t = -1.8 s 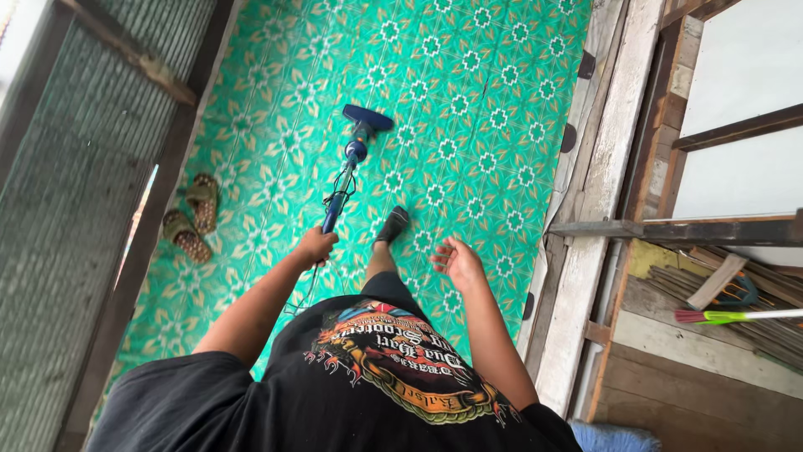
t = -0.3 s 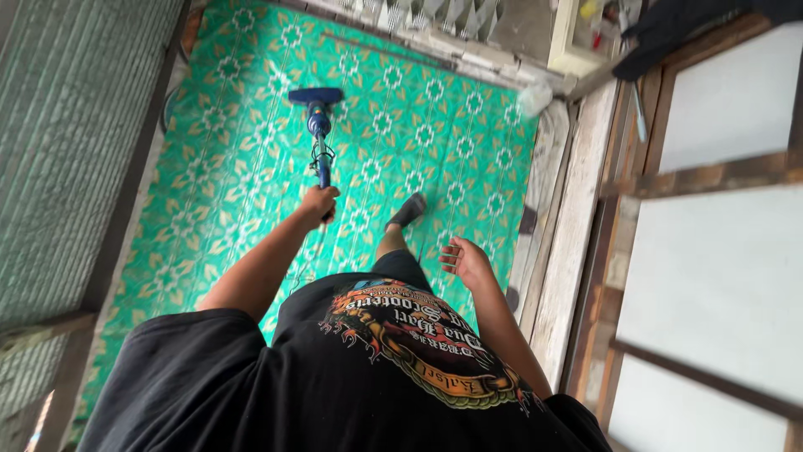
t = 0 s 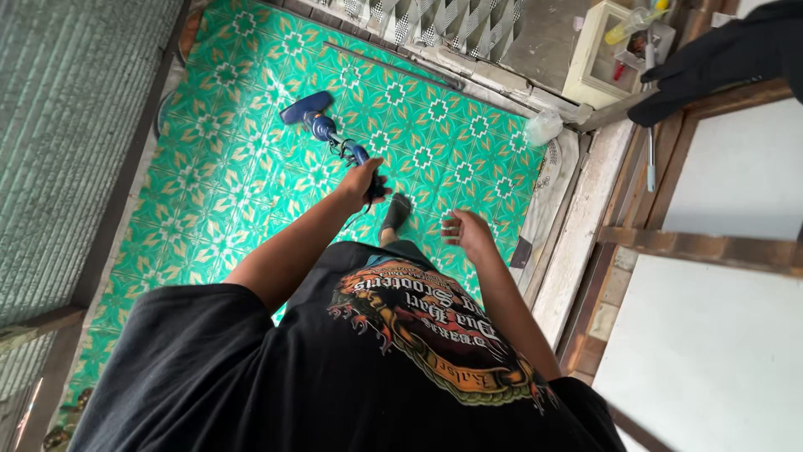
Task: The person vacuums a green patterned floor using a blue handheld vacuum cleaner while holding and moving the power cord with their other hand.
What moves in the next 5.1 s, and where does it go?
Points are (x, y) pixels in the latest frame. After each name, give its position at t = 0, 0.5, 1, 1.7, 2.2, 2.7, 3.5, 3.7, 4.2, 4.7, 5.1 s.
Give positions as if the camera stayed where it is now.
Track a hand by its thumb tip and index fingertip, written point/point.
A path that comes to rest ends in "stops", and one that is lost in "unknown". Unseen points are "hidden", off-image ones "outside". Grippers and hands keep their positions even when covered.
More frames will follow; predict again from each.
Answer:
blue stick vacuum cleaner: (329, 132) (346, 145) (363, 141) (353, 148) (359, 138) (365, 145) (372, 137) (387, 129) (425, 144) (446, 160) (462, 160)
black power cord: (346, 152) (395, 175) (419, 161) (394, 169) (397, 164) (404, 164) (427, 144) (445, 162) (455, 175) (468, 183) (475, 187)
left hand: (379, 160)/(378, 170) (392, 129)/(404, 148) (400, 112)/(432, 128) (378, 136)/(399, 143) (379, 129)/(400, 136) (390, 130)/(411, 139) (450, 167)/(459, 187) (436, 166)/(444, 178) (434, 167)/(441, 180) (447, 165)/(451, 180) (450, 171)/(455, 185)
right hand: (457, 209)/(449, 214) (463, 196)/(458, 200) (506, 129)/(494, 134) (616, 88)/(606, 87) (635, 74)/(632, 68) (573, 71)/(577, 58) (491, 169)/(491, 158) (494, 180)/(488, 150) (506, 199)/(500, 169) (510, 209)/(505, 184) (517, 211)/(520, 185)

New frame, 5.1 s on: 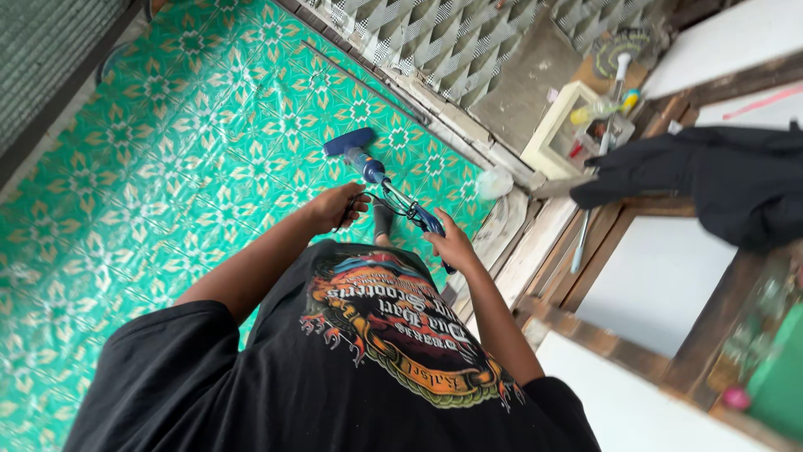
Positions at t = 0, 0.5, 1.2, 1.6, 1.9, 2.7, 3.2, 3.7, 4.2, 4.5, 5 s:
blue stick vacuum cleaner: (378, 176) (383, 182) (395, 214) (388, 242) (400, 254) (374, 330) (369, 368) (388, 320) (418, 261) (442, 225) (478, 186)
black power cord: (386, 205) (378, 223) (370, 256) (362, 273) (353, 285) (337, 374) (336, 423) (348, 362) (380, 304) (403, 271) (435, 232)
left hand: (362, 185)/(366, 200) (358, 209)/(362, 225) (351, 239)/(349, 252) (337, 261)/(338, 271) (328, 274)/(330, 283) (319, 358)/(316, 366) (325, 403)/(319, 408) (326, 345)/(320, 346) (353, 297)/(346, 294) (371, 272)/(358, 274) (399, 242)/(385, 246)
right hand: (427, 235)/(435, 209) (409, 267)/(423, 234) (400, 294)/(422, 264) (387, 317)/(409, 294) (378, 330)/(404, 310) (342, 429)/(372, 402) outside (375, 423)/(396, 396) (411, 341)/(429, 317) (436, 297)/(454, 274) (473, 237)/(497, 217)

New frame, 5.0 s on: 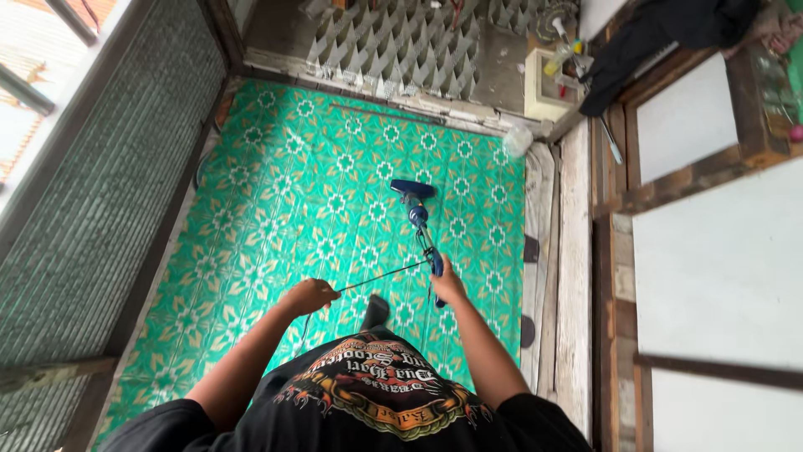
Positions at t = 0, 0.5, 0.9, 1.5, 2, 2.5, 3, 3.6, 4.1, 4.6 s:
blue stick vacuum cleaner: (419, 220) (416, 203) (398, 222) (359, 304) (336, 366) (335, 380) (352, 312) (381, 224) (390, 179) (389, 158)
black power cord: (379, 276) (372, 255) (356, 278) (325, 345) (313, 415) (314, 423) (326, 358) (357, 270) (362, 231) (357, 199)
left hand: (340, 295)/(331, 301) (330, 267)/(326, 275) (326, 283)/(324, 295) (297, 324)/(285, 337) (293, 386)/(287, 391) (291, 394)/(280, 401) (293, 345)/(286, 353) (317, 268)/(318, 278) (319, 235)/(323, 242) (317, 209)/(320, 213)
right hand: (426, 272)/(448, 246) (419, 252)/(435, 231) (405, 285)/(422, 260) (354, 389)/(377, 360) outside outside (373, 406)/(388, 382) (411, 288)/(422, 268) (412, 234)/(424, 217) (401, 200)/(414, 185)

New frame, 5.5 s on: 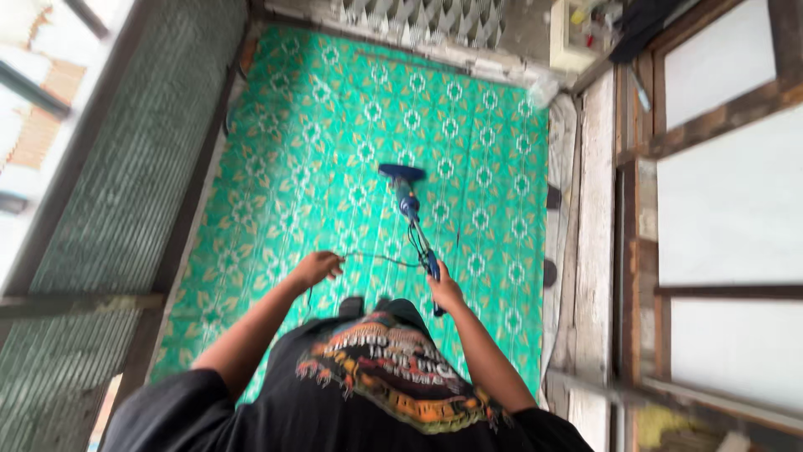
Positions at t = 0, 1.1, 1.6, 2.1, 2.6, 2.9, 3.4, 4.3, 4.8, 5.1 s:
blue stick vacuum cleaner: (410, 210) (357, 321) (363, 287) (383, 218) (398, 156) (402, 134) (400, 109) (364, 122) (338, 140) (308, 144)
black power cord: (378, 256) (350, 353) (353, 314) (374, 248) (382, 191) (374, 172) (377, 136) (348, 171) (316, 181) (288, 187)
left hand: (339, 259)/(341, 263) (319, 329)/(323, 334) (321, 290)/(326, 296) (341, 240)/(345, 249) (356, 202)/(360, 211) (343, 185)/(352, 191) (335, 146)/(345, 151) (361, 188)/(358, 199) (332, 202)/(328, 212) (297, 216)/(295, 225)
right hand: (423, 272)/(437, 252) (385, 415)/(398, 390) (385, 363)/(399, 341) (412, 288)/(423, 269) (412, 207)/(422, 192) (414, 173)/(425, 162) (415, 134)/(426, 134) (367, 179)/(366, 189) (349, 198)/(347, 201) (364, 240)/(360, 244)

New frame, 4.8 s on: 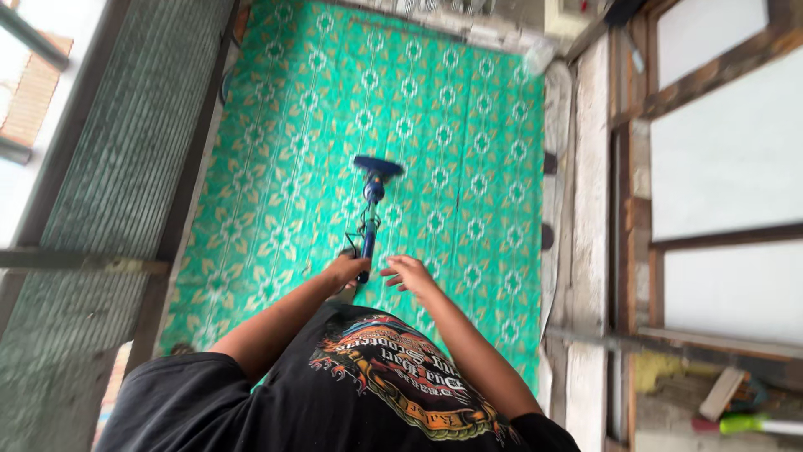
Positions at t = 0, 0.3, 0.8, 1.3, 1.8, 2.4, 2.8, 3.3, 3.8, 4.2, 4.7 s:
blue stick vacuum cleaner: (374, 196) (344, 201) (331, 207) (334, 183) (333, 171) (331, 184) (326, 200) (335, 166) (343, 159) (343, 166) (348, 204)
black power cord: (353, 239) (325, 246) (320, 239) (320, 219) (325, 205) (316, 221) (311, 234) (321, 209) (331, 192) (329, 198) (333, 238)
left hand: (371, 262)/(365, 268) (337, 278)/(332, 283) (337, 265)/(325, 274) (338, 245)/(328, 255) (346, 219)/(338, 230) (331, 242)/(324, 256) (320, 247)/(320, 266) (333, 223)/(331, 243) (346, 201)/(341, 221) (342, 210)/(339, 231) (346, 246)/(343, 266)
right hand: (391, 261)/(386, 261) (408, 303)/(402, 304) (406, 290)/(399, 290) (415, 242)/(408, 244) (424, 239)/(417, 242) (423, 237)/(414, 242) (415, 247)/(407, 252) (427, 225)/(419, 230) (437, 206)/(431, 210) (435, 201)/(427, 206) (428, 226)/(420, 231)

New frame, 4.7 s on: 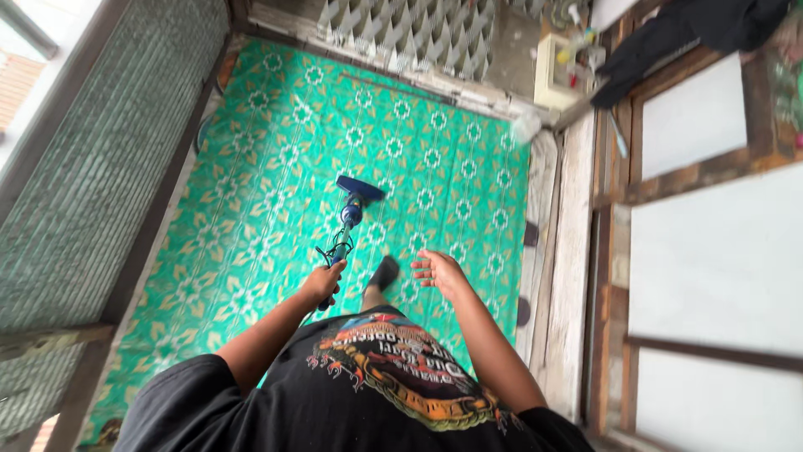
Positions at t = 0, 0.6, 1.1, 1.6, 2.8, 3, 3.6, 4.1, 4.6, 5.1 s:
blue stick vacuum cleaner: (351, 217) (341, 238) (334, 258) (356, 247) (438, 188) (439, 179) (432, 219) (411, 264) (391, 293) (389, 332)
black power cord: (333, 249) (328, 270) (327, 294) (331, 290) (413, 241) (419, 234) (420, 267) (393, 313) (367, 340) (357, 357)
left hand: (344, 258)/(339, 278) (343, 280)/(337, 298) (346, 319)/(336, 339) (338, 306)/(337, 320) (381, 250)/(382, 258) (384, 244)/(385, 252) (387, 267)/(388, 277) (360, 304)/(359, 315) (344, 325)/(336, 334) (327, 340)/(328, 350)
right hand: (427, 248)/(418, 253) (400, 292)/(392, 297) (327, 352)/(323, 356) (346, 325)/(345, 332) (445, 239)/(445, 247) (458, 236)/(469, 217) (465, 279)/(469, 257) (437, 338)/(444, 314) (404, 379)/(416, 353) (399, 406)/(412, 379)

